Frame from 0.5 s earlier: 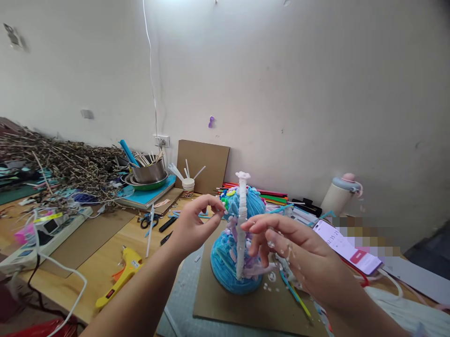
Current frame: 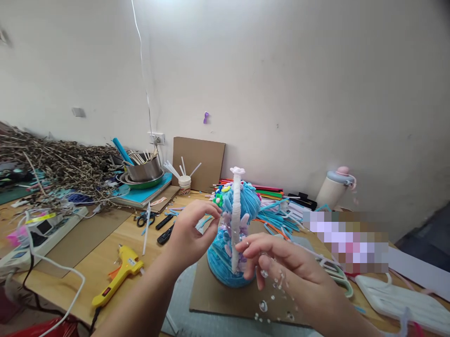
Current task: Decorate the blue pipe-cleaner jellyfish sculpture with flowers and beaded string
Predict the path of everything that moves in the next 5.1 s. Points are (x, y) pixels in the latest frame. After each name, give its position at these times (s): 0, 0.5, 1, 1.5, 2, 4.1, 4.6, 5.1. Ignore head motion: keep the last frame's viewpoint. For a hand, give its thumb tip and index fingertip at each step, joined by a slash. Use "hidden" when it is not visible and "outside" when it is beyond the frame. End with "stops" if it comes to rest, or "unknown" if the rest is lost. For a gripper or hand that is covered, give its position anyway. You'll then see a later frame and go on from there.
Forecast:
clear beaded string: (271, 292) (259, 288) (235, 230) (237, 227) (238, 226) (266, 323) (268, 313) (269, 287)
left hand: (215, 221)/(219, 223) (217, 217)/(221, 218) (219, 220)/(222, 221) (224, 218)/(225, 220) (220, 216)/(225, 218) (218, 271)/(221, 243) (221, 248)/(219, 225) (214, 277)/(212, 246)
right hand: (260, 258)/(245, 260) (252, 249)/(240, 251) (232, 203)/(231, 205) (232, 204)/(233, 209) (233, 201)/(234, 207) (279, 294)/(266, 288) (280, 288)/(271, 282) (271, 264)/(265, 263)

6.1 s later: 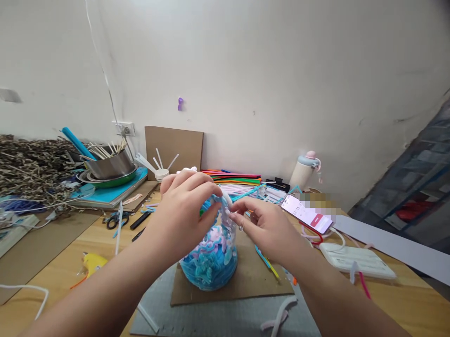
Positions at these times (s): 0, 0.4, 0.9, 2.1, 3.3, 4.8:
clear beaded string: (231, 223) (232, 221) (237, 215) (236, 217) (230, 215) (402, 87)
left hand: (219, 202)/(223, 200) (216, 201)/(224, 197) (227, 198)/(230, 203) (223, 199)/(227, 199) (219, 205)/(229, 204) (231, 200)/(242, 196)
right hand: (231, 215)/(228, 214) (232, 215)/(230, 217) (239, 206)/(241, 209) (232, 198)/(233, 204) (233, 210)/(229, 208) (375, 20)/(393, 27)

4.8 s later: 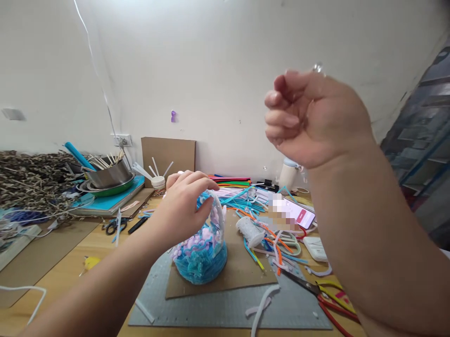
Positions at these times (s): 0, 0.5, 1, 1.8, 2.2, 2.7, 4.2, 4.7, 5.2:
blue pipe-cleaner jellyfish sculpture: (200, 235) (200, 235) (200, 235) (200, 235) (200, 235) (200, 235) (212, 226) stops
clear beaded string: (299, 117) (280, 153) (244, 178) (242, 152) (245, 179) (275, 270) (225, 292) (215, 323) (197, 282)
left hand: (209, 198)/(218, 195) (226, 192)/(229, 199) (204, 157)/(204, 161) (210, 149)/(211, 149) (218, 152)/(223, 149) (170, 238)/(167, 211) (191, 230)/(190, 224) (204, 238)/(202, 232) (186, 234)/(185, 236)
right hand: (279, 77)/(283, 85) (323, 51)/(325, 54) (285, 176)/(282, 182) (267, 155)/(266, 148) (263, 182)/(261, 178) (281, 268)/(272, 261) (231, 310)/(229, 267) outside/(207, 317) outside/(203, 309)

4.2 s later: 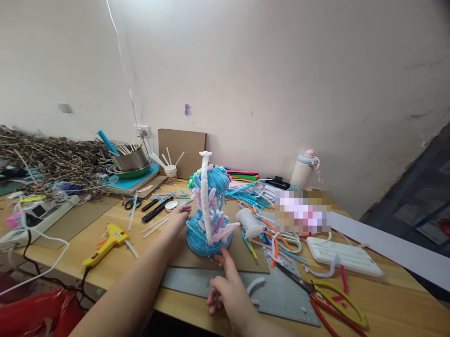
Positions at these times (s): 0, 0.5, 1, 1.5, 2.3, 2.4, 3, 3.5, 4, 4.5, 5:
clear beaded string: (213, 267) (199, 287) (187, 251) (180, 173) (194, 162) (194, 164) stops
left hand: (191, 211)/(191, 207) (197, 216)/(198, 212) (183, 211)/(182, 214) (167, 170)/(167, 173) (190, 159)/(187, 164) (193, 162)/(191, 167) (200, 168)/(196, 169) (195, 174)/(199, 168) (193, 174)/(194, 165) (194, 160)/(191, 154) (189, 163)/(188, 155)
right hand: (214, 281)/(221, 248) (198, 306)/(193, 281) (196, 309)/(190, 274) (197, 303)/(190, 260) (205, 176)/(201, 171) (204, 176)/(201, 169) (201, 170)/(201, 169) (201, 171)/(199, 168) (199, 172)/(197, 171) (202, 174)/(203, 173) (202, 173)/(202, 171)

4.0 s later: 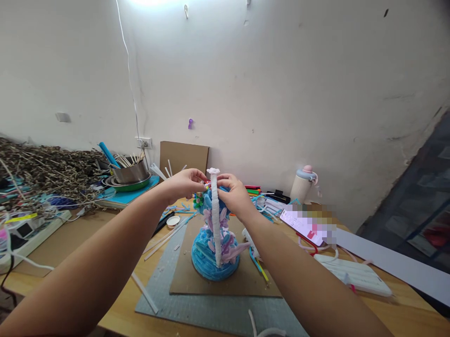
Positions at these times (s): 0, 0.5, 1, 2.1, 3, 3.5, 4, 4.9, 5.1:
clear beaded string: (211, 184) (212, 183) (211, 184) (212, 183) (220, 184) (230, 188) (230, 186) (219, 187) (218, 187)
left hand: (208, 193)/(208, 183) (209, 178)/(206, 172) (205, 181)/(203, 173) (208, 181)/(205, 177) (204, 195)/(202, 191) (183, 203)/(180, 205) unknown
right hand: (211, 189)/(209, 188) (216, 192)/(215, 191) (216, 191)/(214, 189) (215, 188)/(213, 185) (231, 184)/(231, 186) (258, 187)/(259, 187) (257, 190)/(260, 188) (219, 190)/(213, 184) (217, 190)/(213, 185)

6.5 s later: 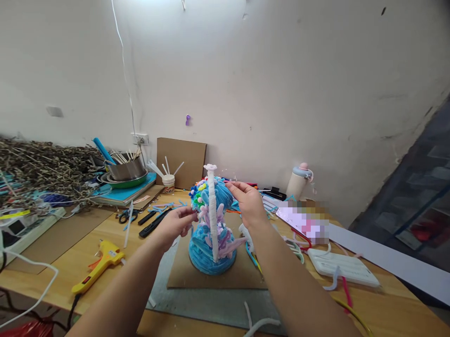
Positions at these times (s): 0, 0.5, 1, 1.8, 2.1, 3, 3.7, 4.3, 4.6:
clear beaded string: (224, 184) (216, 188) (216, 187) (236, 181) (246, 185) (229, 298) (198, 271) (198, 259) (201, 260)
left hand: (201, 215)/(198, 217) (191, 213)/(188, 212) (194, 210)/(195, 213) (206, 184)/(205, 181) (203, 177)/(202, 175) (203, 247)/(204, 243) (202, 233)/(203, 231) (203, 234)/(202, 232) (204, 239)/(204, 239)
right hand: (227, 184)/(226, 185) (219, 187)/(219, 188) (217, 186)/(217, 187) (252, 183)/(253, 185) (277, 193)/(278, 195) outside (242, 251)/(237, 253) (229, 233)/(221, 231) (226, 232)/(217, 230)

